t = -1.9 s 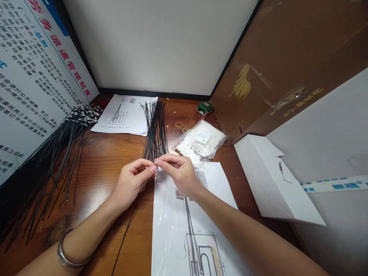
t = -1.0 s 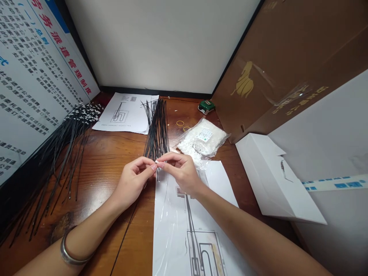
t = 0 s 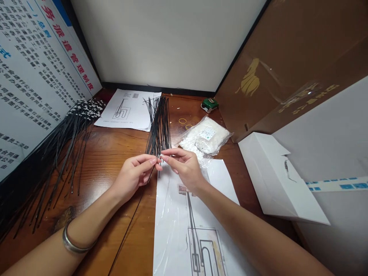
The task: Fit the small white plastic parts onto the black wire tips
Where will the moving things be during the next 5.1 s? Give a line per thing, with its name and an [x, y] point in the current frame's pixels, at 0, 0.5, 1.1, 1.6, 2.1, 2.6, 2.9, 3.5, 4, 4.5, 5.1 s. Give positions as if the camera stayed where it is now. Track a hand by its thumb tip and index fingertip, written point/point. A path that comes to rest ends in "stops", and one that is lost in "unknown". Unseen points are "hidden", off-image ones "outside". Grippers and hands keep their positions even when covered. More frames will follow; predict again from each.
thin black wire: [133, 215] [131, 215] [126, 218] [131, 219] [136, 219] [142, 220] [139, 219] [137, 219] [133, 220] [133, 221] [124, 221]
left hand: [158, 159]/[160, 163] [156, 159]/[155, 162] [160, 156]/[160, 159] [166, 160]/[157, 165] [164, 165]/[163, 169] [166, 166]/[160, 170] [164, 162]/[162, 169] [161, 162]/[160, 172] [163, 163]/[160, 173] [162, 160]/[161, 170] [162, 159]/[162, 162]

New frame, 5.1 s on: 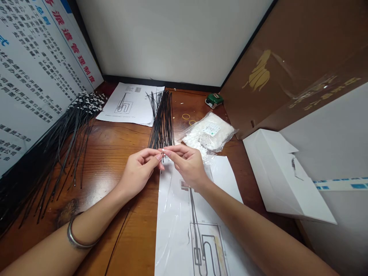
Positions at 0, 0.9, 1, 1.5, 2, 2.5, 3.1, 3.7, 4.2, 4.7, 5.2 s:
left hand: [165, 154]/[165, 157] [164, 154]/[164, 159] [164, 154]/[164, 159] [163, 155]/[164, 160] [163, 155]/[163, 159] stops

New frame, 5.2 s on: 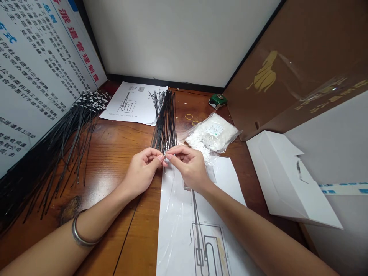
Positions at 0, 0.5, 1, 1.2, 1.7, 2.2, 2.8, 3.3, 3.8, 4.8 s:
thin black wire: [133, 215] [133, 215] [140, 214] [138, 214] [140, 206] [79, 140] hidden hidden hidden hidden
small white plastic part: [166, 155] [164, 156] [166, 153] [165, 154] [186, 131] hidden hidden hidden hidden hidden
thin black wire: hidden hidden hidden hidden hidden hidden [157, 130] [158, 130] [158, 132] [158, 139]
left hand: [166, 155]/[165, 161] [166, 155]/[164, 161] [167, 153]/[166, 159] [167, 155]/[166, 160] [174, 160]/[174, 165] [108, 116]/[111, 119] [154, 136]/[152, 140] [159, 135]/[155, 139] [157, 135]/[157, 140] [156, 140]/[156, 144]
right hand: [165, 155]/[166, 156] [165, 157]/[165, 157] [167, 153]/[166, 152] [166, 154]/[167, 155] [187, 131]/[186, 132] [218, 146]/[207, 143] [212, 142]/[206, 145] [211, 141]/[204, 144] [209, 140]/[202, 142] [229, 146]/[219, 149]

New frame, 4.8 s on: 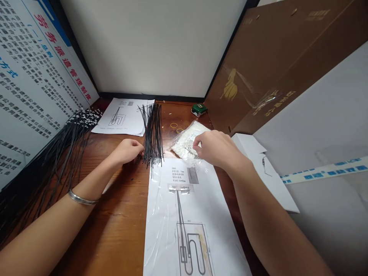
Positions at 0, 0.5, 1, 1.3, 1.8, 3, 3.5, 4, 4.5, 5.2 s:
thin black wire: [144, 149] [146, 161] [146, 166] [148, 169] [149, 179] [130, 212] [126, 218] [128, 214] [125, 213] [119, 216]
small white plastic part: [195, 148] [171, 166] [156, 156] [151, 158] [151, 160] [153, 155] [155, 154] [152, 158] stops
left hand: [143, 150]/[143, 153] [147, 163]/[146, 164] [148, 164]/[144, 169] [150, 169]/[147, 178] [145, 157]/[148, 166] [149, 171]/[145, 178] [152, 174]/[149, 183] [152, 168]/[151, 177] [151, 165]/[150, 174] [150, 163]/[151, 170]
right hand: [205, 151]/[198, 154] [177, 169]/[174, 171] [158, 155]/[157, 158] [151, 155]/[151, 156] [151, 160]/[151, 160] [153, 155]/[153, 156] [153, 155]/[152, 156] [153, 157]/[151, 158] [151, 161]/[150, 161] [152, 159]/[153, 160]

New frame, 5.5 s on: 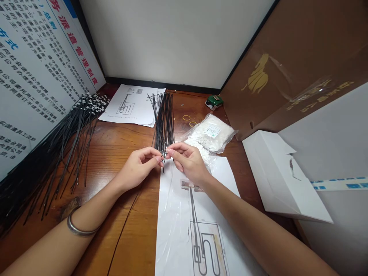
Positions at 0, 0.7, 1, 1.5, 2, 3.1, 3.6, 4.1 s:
right hand: [167, 150]/[167, 152] [165, 154]/[166, 151] [165, 154]/[164, 153] [164, 155]/[164, 156] stops

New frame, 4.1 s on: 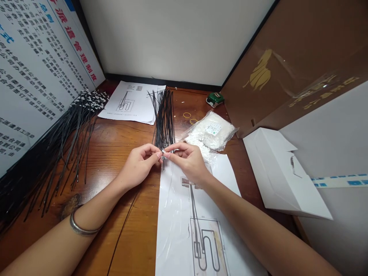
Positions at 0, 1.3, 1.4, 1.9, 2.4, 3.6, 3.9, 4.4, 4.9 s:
thin black wire: [128, 212] [109, 175] [90, 159] hidden hidden hidden hidden hidden hidden
thin black wire: hidden hidden hidden hidden [154, 131] [150, 136] [144, 150] [147, 145] [158, 169]
small white plastic part: hidden hidden hidden hidden hidden [189, 142] [186, 150] [184, 151] [171, 144]
left hand: [164, 152]/[162, 158] [139, 137]/[143, 139] [118, 130]/[122, 131] [117, 121]/[109, 119] [151, 135]/[148, 136] [147, 141]/[143, 141] [140, 154]/[135, 159] [144, 146]/[142, 150] [162, 151]/[161, 152]
right hand: [163, 153]/[164, 153] [213, 143]/[205, 140] [211, 143]/[205, 140] [212, 142]/[206, 142] [210, 141]/[206, 141] [196, 142]/[192, 146] [192, 151]/[189, 158] [190, 152]/[186, 157] [173, 145]/[171, 146]

